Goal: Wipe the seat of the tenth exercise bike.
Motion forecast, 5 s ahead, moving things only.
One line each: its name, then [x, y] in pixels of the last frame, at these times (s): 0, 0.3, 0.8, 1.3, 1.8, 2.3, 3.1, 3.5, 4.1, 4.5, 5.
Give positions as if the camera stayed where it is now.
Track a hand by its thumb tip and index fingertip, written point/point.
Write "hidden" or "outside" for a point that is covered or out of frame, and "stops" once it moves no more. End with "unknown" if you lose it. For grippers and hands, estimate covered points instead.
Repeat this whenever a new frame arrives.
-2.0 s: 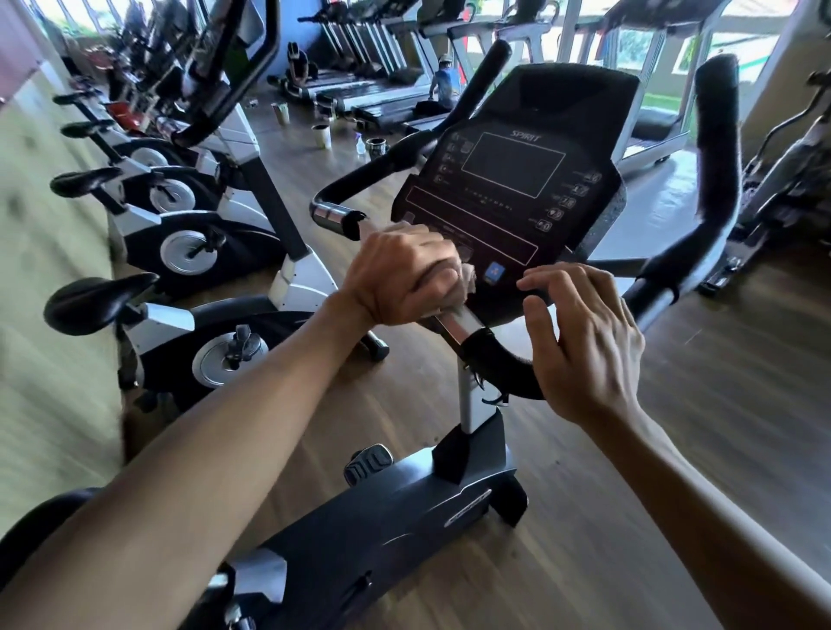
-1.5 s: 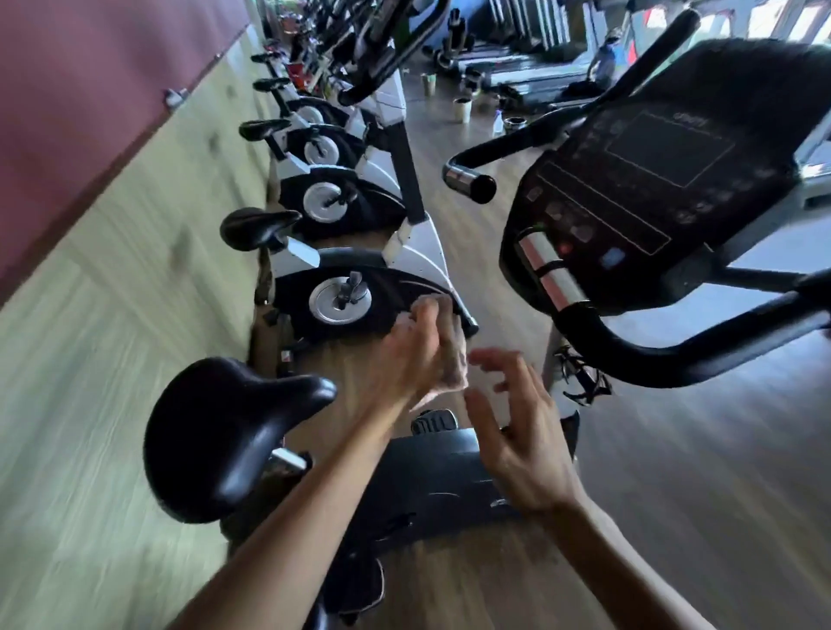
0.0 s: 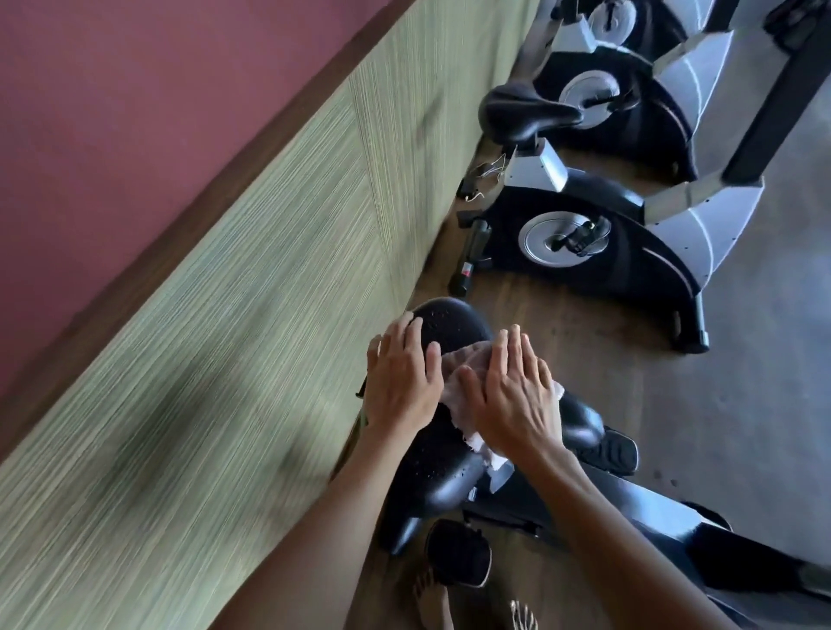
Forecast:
pale pinkish-grey rag: [483, 390] [478, 384] [471, 379] [460, 357] [440, 339] [430, 346] [415, 361] [387, 395] [409, 363] [410, 371] [413, 394]
left hand: [432, 341]/[418, 320] [415, 331]/[397, 317] [405, 333]/[397, 320] [401, 331]/[390, 312] [383, 335]/[377, 312] [370, 339]/[360, 313] [485, 343]/[443, 308] [439, 362]/[395, 334] [415, 338]/[407, 306] [437, 360]/[437, 322] [437, 390]/[447, 349]
right hand: [470, 369]/[509, 333] [460, 374]/[501, 337] [467, 370]/[475, 322] [452, 340]/[458, 300] [415, 329]/[418, 299] [397, 352]/[389, 329] [505, 339]/[487, 318] [483, 359]/[475, 325] stops

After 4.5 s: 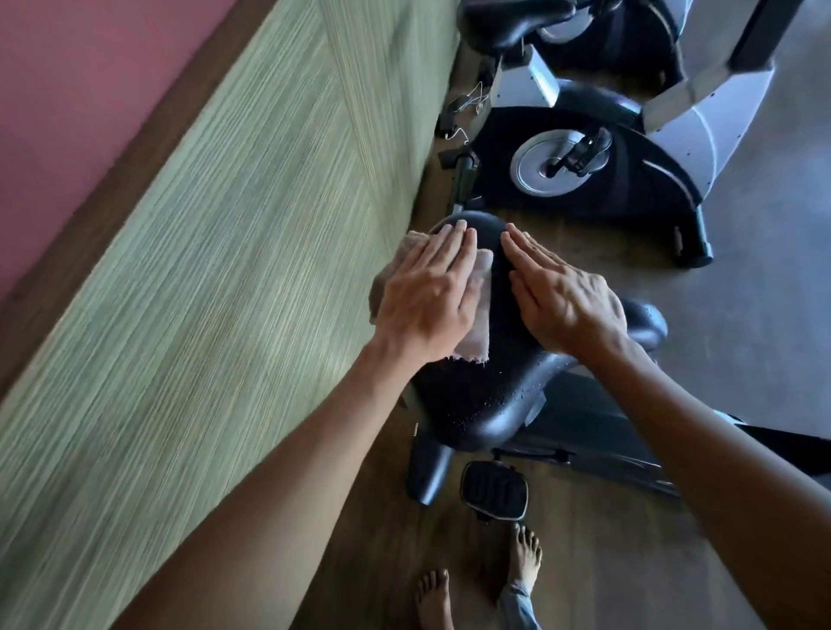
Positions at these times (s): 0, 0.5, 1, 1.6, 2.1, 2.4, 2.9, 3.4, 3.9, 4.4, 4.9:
pale pinkish-grey rag: [441, 296] [451, 319] [437, 322] [462, 396] [476, 376] [468, 361] [479, 350] [508, 371] [561, 345] [596, 329] [573, 316]
left hand: [473, 276]/[464, 236] [481, 308]/[483, 263] [450, 303]/[452, 265] [511, 396]/[485, 343] [536, 366]/[505, 316] [524, 333]/[480, 294] [540, 314]/[494, 277] [454, 296]/[435, 259] [491, 321]/[451, 278] [480, 316]/[448, 275] [481, 316]/[449, 273]
right hand: [516, 271]/[508, 229] [518, 269]/[510, 228] [517, 269]/[508, 230] [525, 277]/[512, 244] [601, 280]/[570, 273] [598, 281]/[567, 273] [603, 277]/[574, 275] [551, 331]/[557, 283] [557, 323]/[566, 271] [580, 309]/[587, 274] [560, 273]/[567, 275]

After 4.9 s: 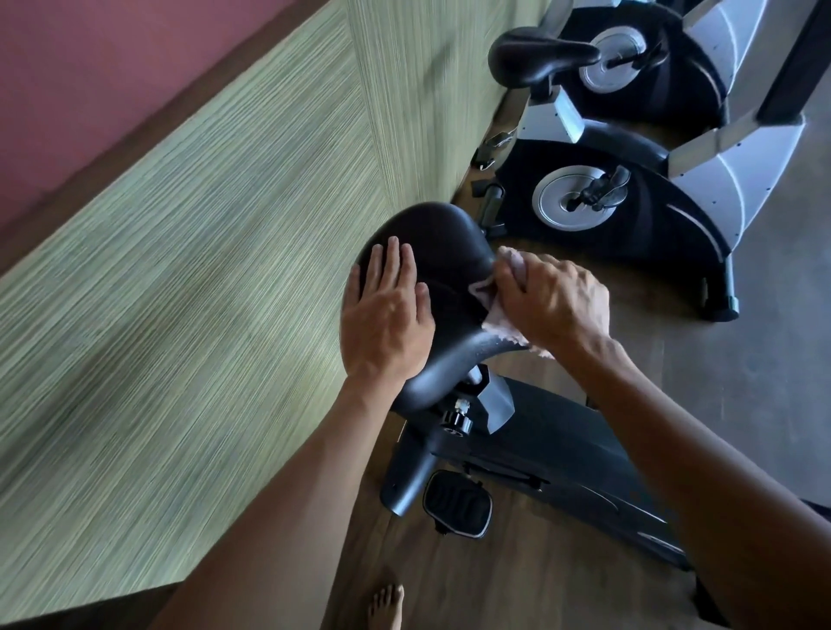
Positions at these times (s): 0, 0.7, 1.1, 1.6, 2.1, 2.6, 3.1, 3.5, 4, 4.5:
pale pinkish-grey rag: [510, 301] [477, 303] [491, 315] [509, 341] [530, 339] [533, 352] [525, 354] [469, 384] [465, 379] [501, 371]
left hand: [416, 283]/[399, 245] [408, 282]/[398, 245] [409, 284]/[400, 244] [428, 315]/[419, 287] [422, 346]/[415, 344] [418, 346]/[410, 334] [417, 368]/[427, 324] [401, 402]/[428, 336] [461, 382]/[445, 330] [512, 364]/[486, 350]
right hand: [496, 255]/[513, 265] [456, 292]/[459, 244] [467, 320]/[472, 263] [498, 342]/[503, 296] [516, 339]/[532, 300] [517, 352]/[521, 331] [503, 358]/[516, 324] [454, 391]/[444, 354] [470, 377]/[444, 336] [524, 333]/[523, 292]

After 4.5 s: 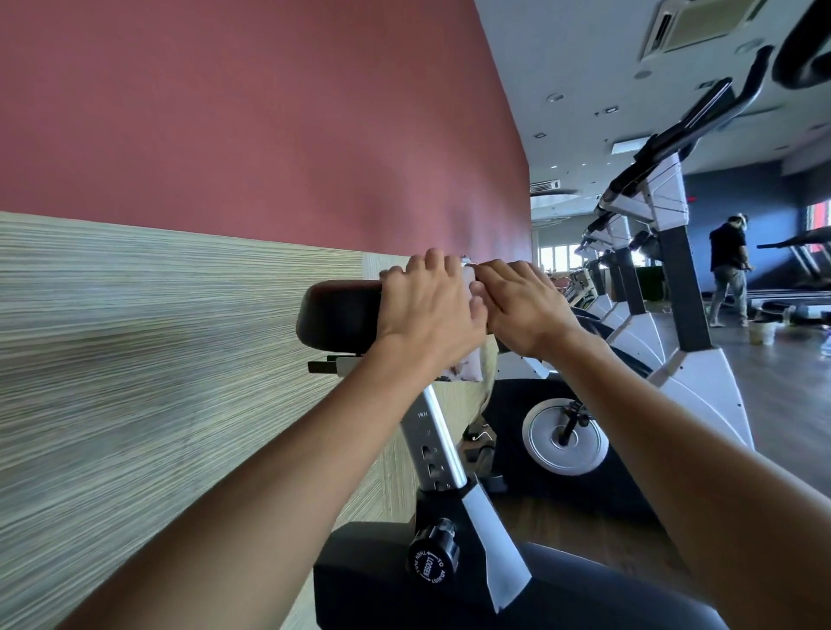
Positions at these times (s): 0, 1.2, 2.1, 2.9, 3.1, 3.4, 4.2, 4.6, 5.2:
pale pinkish-grey rag: [461, 325] [374, 328] [349, 309] [338, 283] [335, 287] [361, 285] [419, 288] [445, 302] [454, 296]
left hand: [466, 294]/[440, 293] [360, 305]/[355, 267] [350, 298]/[334, 260] [328, 260]/[334, 275] [328, 258]/[319, 274] [355, 270]/[357, 275] [425, 274]/[446, 278] [457, 282]/[451, 311] [470, 273]/[487, 306]
right hand: [476, 284]/[475, 282] [409, 289]/[397, 287] [415, 304]/[406, 276] [359, 282]/[372, 276] [364, 280]/[380, 276] [377, 269]/[400, 271] [400, 252]/[447, 258] [439, 259]/[476, 267] [542, 249]/[549, 281]

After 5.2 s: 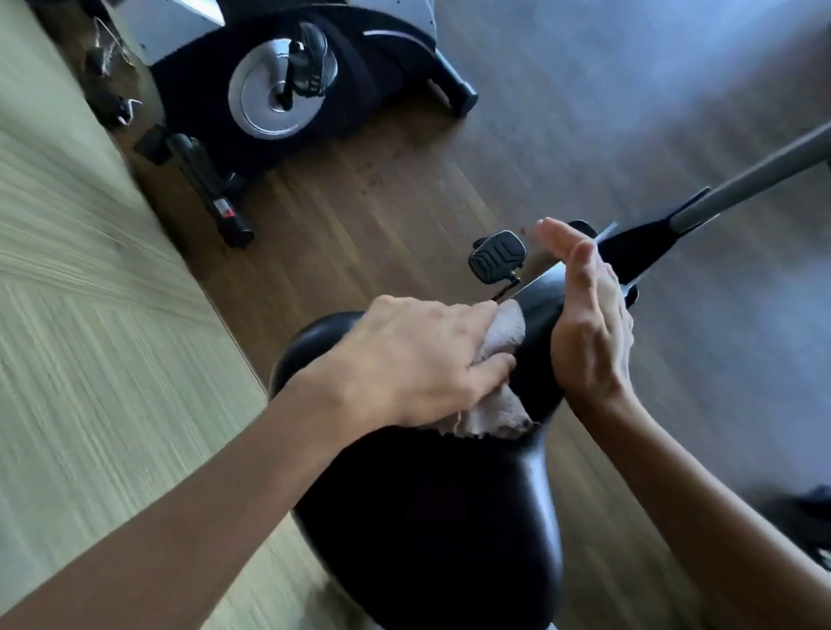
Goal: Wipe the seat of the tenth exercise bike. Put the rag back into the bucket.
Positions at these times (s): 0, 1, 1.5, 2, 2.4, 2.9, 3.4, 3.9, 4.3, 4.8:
pale pinkish-grey rag: [483, 374] [484, 361] [570, 335] [492, 392] [354, 334] [314, 418] [613, 598] outside outside outside
left hand: [510, 346]/[490, 320] [510, 345]/[490, 333] [614, 312]/[603, 305] [525, 385]/[536, 321] [357, 312]/[350, 296] [316, 432]/[268, 368] outside/[565, 552] outside outside outside
right hand: [599, 247]/[545, 226] [632, 261]/[604, 214] [724, 265]/[650, 234] [675, 286]/[608, 270] [427, 334]/[405, 308] [383, 349]/[380, 317] outside/[724, 533] outside outside outside

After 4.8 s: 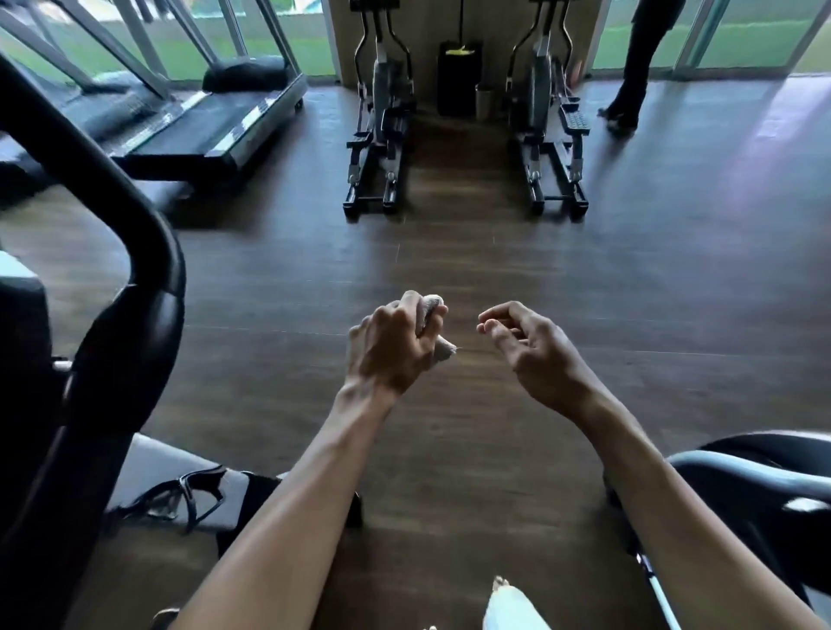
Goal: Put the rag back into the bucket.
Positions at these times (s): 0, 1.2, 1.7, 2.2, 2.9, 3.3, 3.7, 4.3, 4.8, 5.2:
pale pinkish-grey rag: [431, 325] [222, 179] [146, 151] [42, 140] outside outside outside outside outside outside
left hand: [441, 306]/[427, 310] [220, 166]/[215, 177] [138, 140]/[135, 152] [36, 132]/[35, 143] outside outside outside outside outside outside
right hand: [487, 322]/[479, 326] [230, 163]/[235, 167] [158, 133]/[161, 136] [60, 119]/[64, 123] outside outside outside outside outside outside

